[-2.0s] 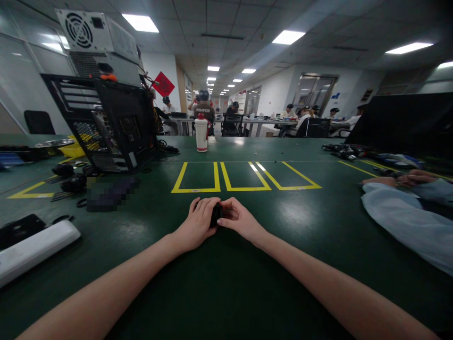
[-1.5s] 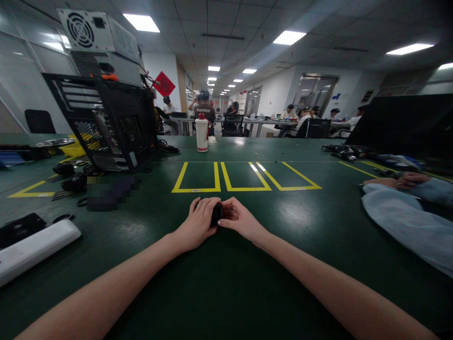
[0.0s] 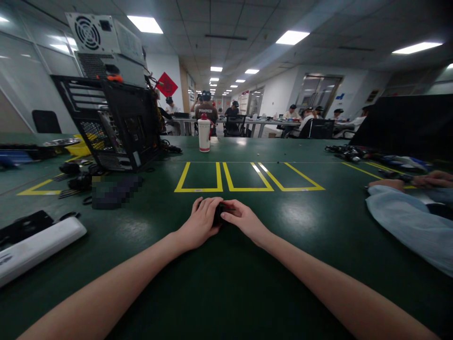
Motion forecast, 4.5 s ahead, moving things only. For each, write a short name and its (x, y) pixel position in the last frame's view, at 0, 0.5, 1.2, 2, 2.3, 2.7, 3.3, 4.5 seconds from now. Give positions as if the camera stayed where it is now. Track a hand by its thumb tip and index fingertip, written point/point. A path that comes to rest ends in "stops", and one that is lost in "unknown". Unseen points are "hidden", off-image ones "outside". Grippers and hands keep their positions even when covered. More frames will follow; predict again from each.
black computer mouse: (219, 214) (220, 214) (218, 215) (219, 214) (218, 215) (219, 215) (210, 209) (178, 307)
left hand: (218, 224)/(224, 201) (218, 224)/(225, 201) (218, 225)/(225, 201) (218, 224)/(225, 201) (218, 225)/(225, 201) (218, 225)/(224, 201) (216, 218)/(214, 197) (160, 314)/(193, 273)
right hand: (224, 217)/(222, 204) (224, 213)/(223, 204) (223, 219)/(222, 207) (225, 213)/(223, 204) (223, 220)/(223, 208) (223, 222)/(224, 209) (226, 225)/(228, 203) outside/(187, 278)

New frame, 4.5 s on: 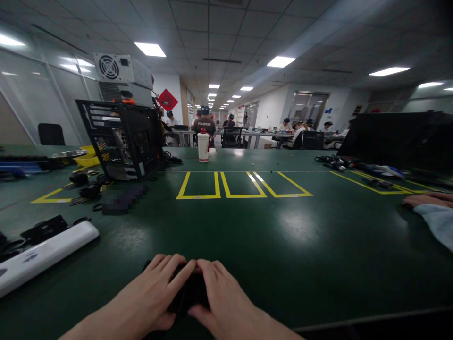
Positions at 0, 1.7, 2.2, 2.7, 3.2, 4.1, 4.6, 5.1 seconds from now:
black computer mouse: (184, 291) hidden hidden (130, 248) (213, 210) (218, 218) (215, 227) (214, 227)
right hand: (194, 318)/(192, 267) (262, 271)/(260, 256) (262, 271)/(259, 258) (255, 275)/(247, 262) (221, 218)/(222, 208) (222, 224)/(220, 211) (220, 227)/(219, 217) (221, 228)/(219, 220)

